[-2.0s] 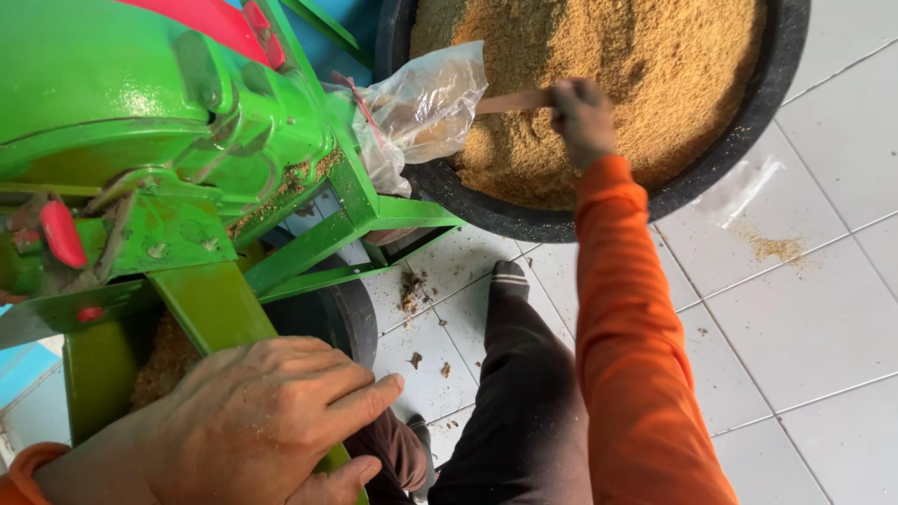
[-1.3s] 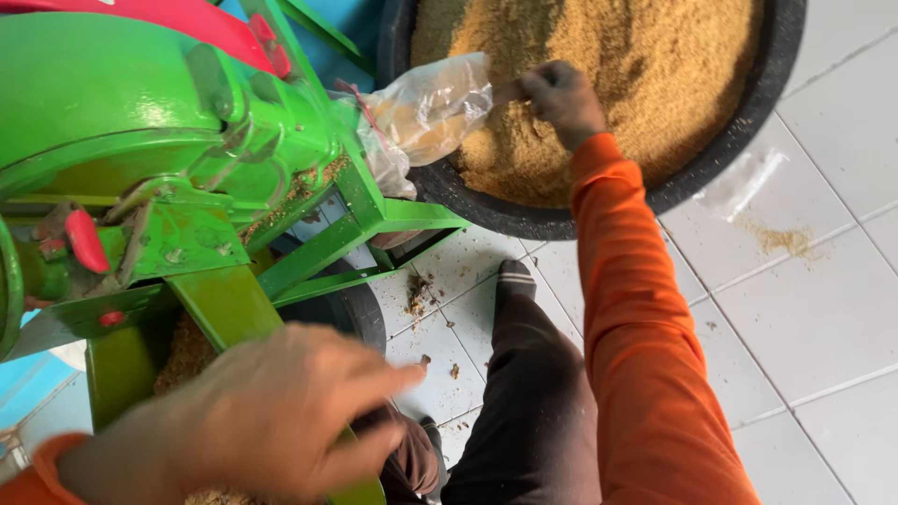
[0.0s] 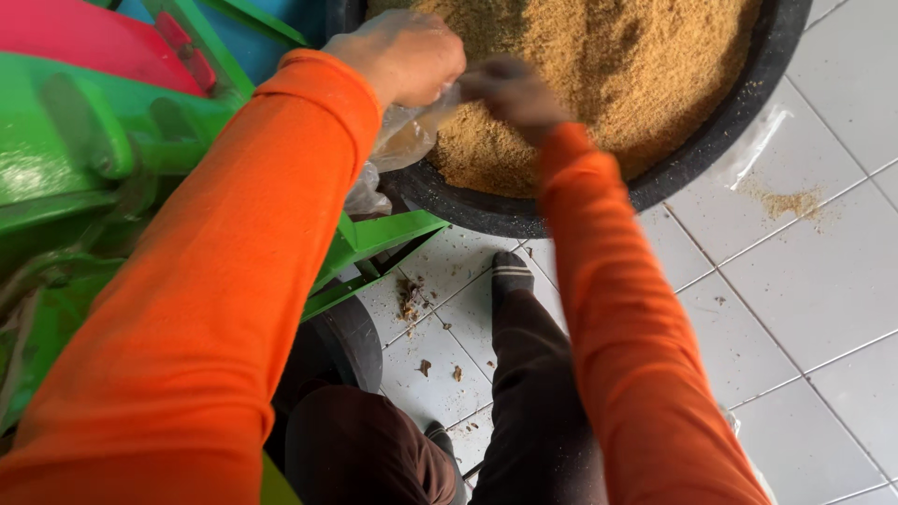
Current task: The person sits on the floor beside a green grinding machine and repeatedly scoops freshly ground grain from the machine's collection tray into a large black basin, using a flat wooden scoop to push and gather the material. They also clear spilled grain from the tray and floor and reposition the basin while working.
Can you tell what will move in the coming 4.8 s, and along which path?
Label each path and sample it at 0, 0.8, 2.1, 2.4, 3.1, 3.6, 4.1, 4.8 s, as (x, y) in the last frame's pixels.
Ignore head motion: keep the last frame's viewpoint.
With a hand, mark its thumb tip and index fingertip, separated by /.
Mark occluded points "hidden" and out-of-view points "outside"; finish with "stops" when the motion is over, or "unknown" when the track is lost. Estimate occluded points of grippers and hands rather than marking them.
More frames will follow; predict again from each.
flat wooden spatula: (438, 101) (452, 93) (487, 180) (489, 164) (537, 90) (545, 88) (496, 174) (479, 123)
clear plastic bag sleeve: (403, 129) (403, 132) (365, 96) (388, 143) (384, 129) (384, 144) (389, 151) (391, 160)
left hand: (428, 83)/(439, 82) (419, 87)/(427, 74) (437, 114)/(435, 114) (436, 125)/(425, 120) (442, 85)/(437, 80) (437, 94)/(426, 95) (437, 145)/(437, 136) (433, 167)/(428, 167)
right hand: (460, 75)/(462, 81) (474, 68)/(476, 84) (523, 198)/(500, 168) (522, 178)/(498, 147) (558, 112)/(555, 71) (563, 119)/(566, 80) (536, 193)/(526, 173) (512, 135)/(494, 105)

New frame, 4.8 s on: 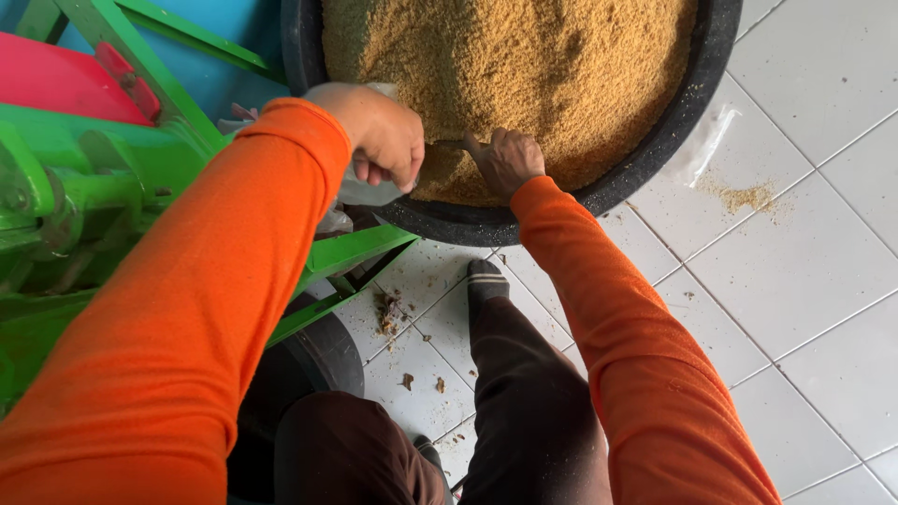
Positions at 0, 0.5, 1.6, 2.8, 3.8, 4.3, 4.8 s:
flat wooden spatula: (449, 142) (431, 42) (525, 22) (476, 185) (533, 52) (487, 177) (498, 134)
clear plastic bag sleeve: (362, 182) (363, 167) (358, 151) (372, 163) (363, 147) (366, 145) (348, 148)
left hand: (404, 187)/(400, 186) (412, 161)/(407, 158) (411, 127)/(404, 124) (411, 123)/(415, 127) (406, 110)/(404, 111) (424, 74)/(390, 52) (409, 65)/(382, 48)
right hand: (482, 151)/(462, 123) (478, 70)/(457, 31) (533, 39)/(535, 34) (494, 188)/(474, 167) (559, 90)/(559, 67) (509, 186)/(495, 168) (517, 167)/(519, 143)

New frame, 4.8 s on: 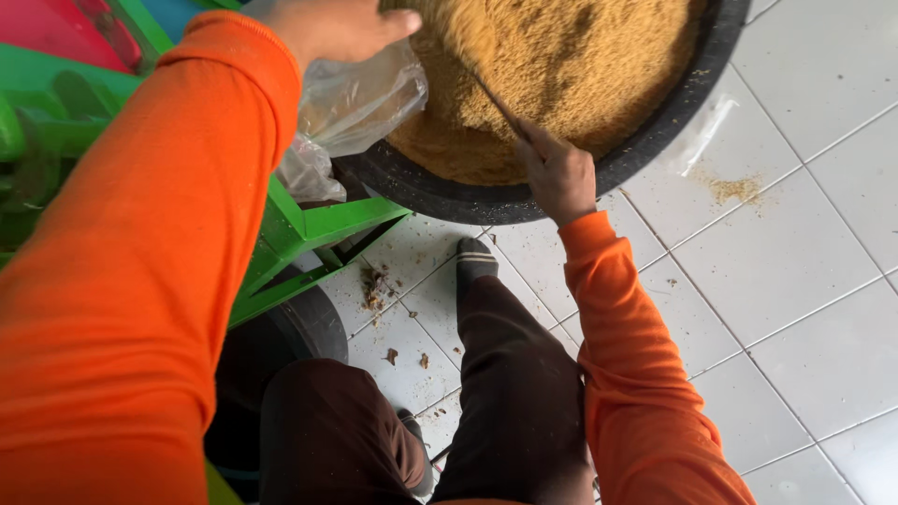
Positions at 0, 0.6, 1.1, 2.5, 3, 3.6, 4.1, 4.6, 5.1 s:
flat wooden spatula: (500, 105) (503, 119) (497, 147) (446, 59) (445, 62) (445, 66) (482, 62) (524, 58) (466, 171)
clear plastic bag sleeve: (354, 107) (354, 107) (354, 107) (354, 107) (342, 94) (320, 135) (329, 42) (312, 157) (317, 173)
left hand: (412, 23)/(383, 2) (392, 356)/(367, 234) outside/(340, 431) (376, 229)/(390, 168) (339, 110)/(350, 20) (362, 115)/(368, 5) (360, 138)/(367, 37) (363, 130)/(369, 25) (367, 148)/(383, 66)
right hand: (517, 141)/(521, 117) (544, 171)/(554, 161) (528, 189)/(539, 185) (510, 7)/(501, 26) (279, 68)/(277, 75) (484, 37)/(477, 48) (334, 79)/(329, 83) (604, 44)/(604, 41) (495, 183)/(505, 184)

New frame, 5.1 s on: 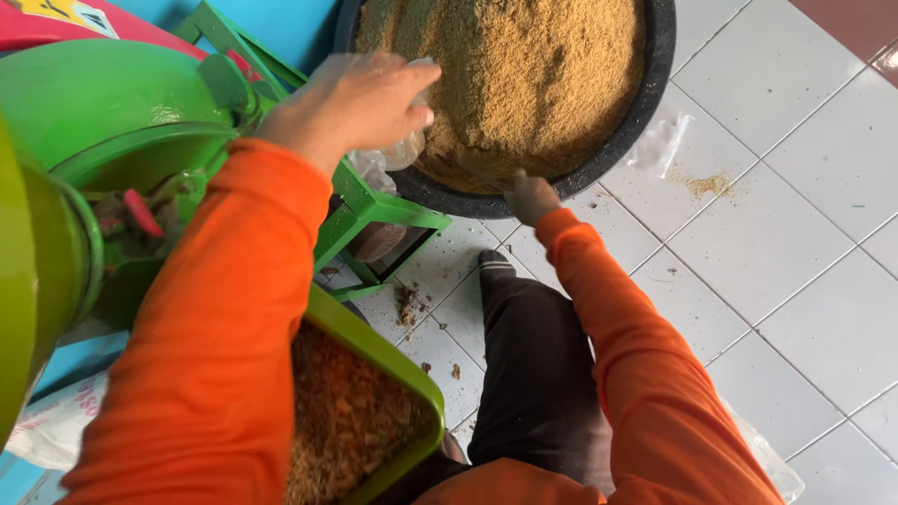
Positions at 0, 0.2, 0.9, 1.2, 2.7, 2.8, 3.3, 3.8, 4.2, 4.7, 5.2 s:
flat wooden spatula: (484, 180) (472, 175) (460, 174) (482, 173) outside outside outside outside (251, 383) (202, 476) outside
clear plastic bag sleeve: (393, 146) (381, 119) stops
left hand: (431, 116)/(438, 69) (427, 199)/(433, 140) (423, 275)/(412, 218) (422, 270)/(410, 217) (303, 438)/(289, 403) (304, 434)/(291, 400) (298, 436)/(293, 422) (312, 428)/(303, 415) (304, 424)/(308, 410) (291, 430)/(295, 427) (297, 403)/(289, 388)
right hand: (508, 186)/(516, 188) (512, 199)/(506, 192) (481, 193)/(479, 187) (499, 186)/(499, 175) outside outside outside outside (312, 404)/(312, 396) outside/(271, 493) outside

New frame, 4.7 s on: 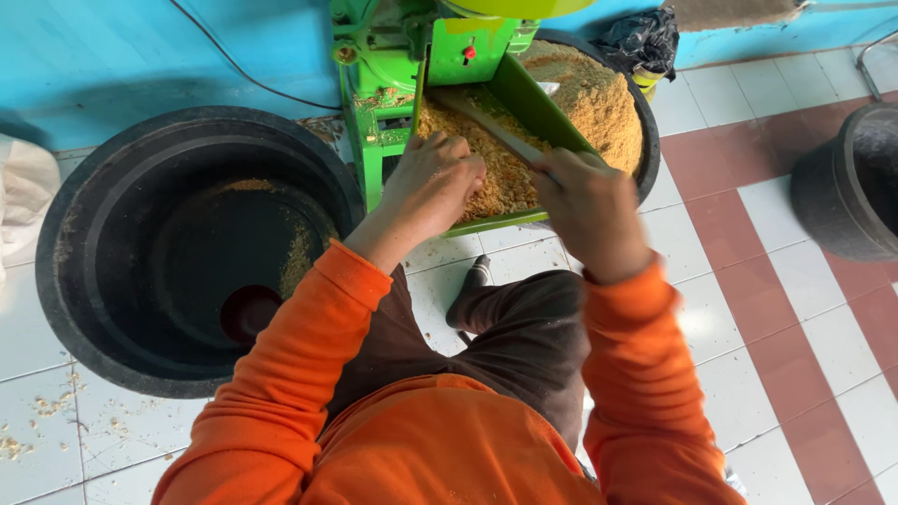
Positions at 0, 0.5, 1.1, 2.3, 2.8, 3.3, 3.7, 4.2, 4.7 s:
flat wooden spatula: (502, 135) (581, 147) (588, 136) (520, 124) (512, 124) (511, 126) (602, 143) (686, 129) (649, 166)
left hand: (467, 187)/(472, 186) (488, 170)/(484, 161) (481, 199)/(473, 194) (474, 190)/(464, 172) (473, 190)/(463, 174) (473, 194)/(463, 170) (489, 202)/(484, 185) (506, 148)/(494, 136) (487, 212)/(493, 194)
right hand: (542, 169)/(542, 163) (690, 184)/(689, 169) (640, 150)/(647, 141) (545, 151)/(545, 149) (530, 156)/(530, 154) (527, 154)/(528, 150) (697, 177)/(698, 162) (814, 183)/(807, 170) (740, 223)/(743, 206)

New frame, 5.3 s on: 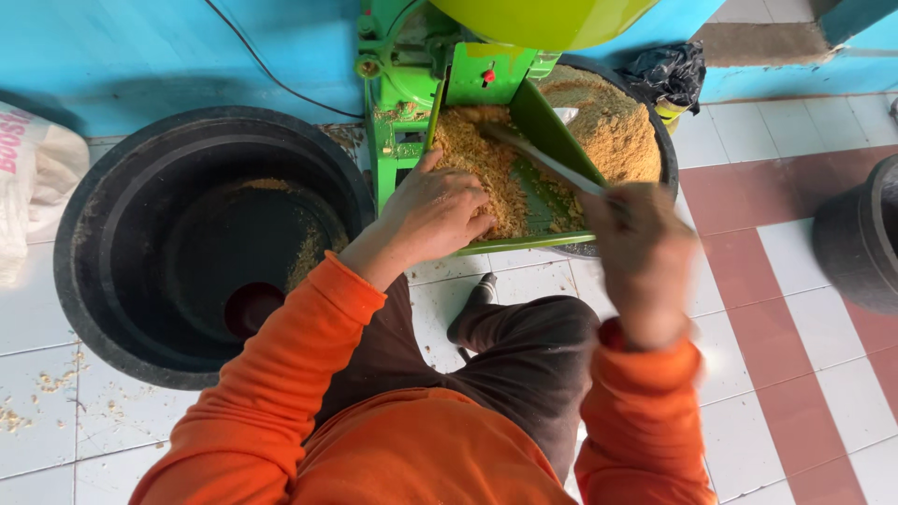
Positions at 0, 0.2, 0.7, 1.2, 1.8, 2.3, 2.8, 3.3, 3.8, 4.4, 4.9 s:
flat wooden spatula: (550, 164) (550, 164) (590, 170) (560, 164) (510, 160) (699, 205) (650, 246) (543, 179) (531, 150) (540, 154) (534, 167)
left hand: (488, 222)/(475, 213) (493, 218)/(478, 208) (492, 220)/(479, 212) (487, 214)/(473, 201) (483, 208)/(460, 199) (538, 236)/(571, 240) (473, 163)/(460, 167) (480, 206)/(464, 206) stops
right hand: (589, 191)/(611, 192) (589, 192)/(606, 198) (666, 232)/(681, 235) (614, 185)/(628, 193) (530, 190)/(540, 190) (866, 300)/(862, 308) (763, 292)/(780, 289) (588, 203)/(599, 204) (554, 176)/(562, 170) (570, 193)/(578, 187) (582, 185)/(595, 183)

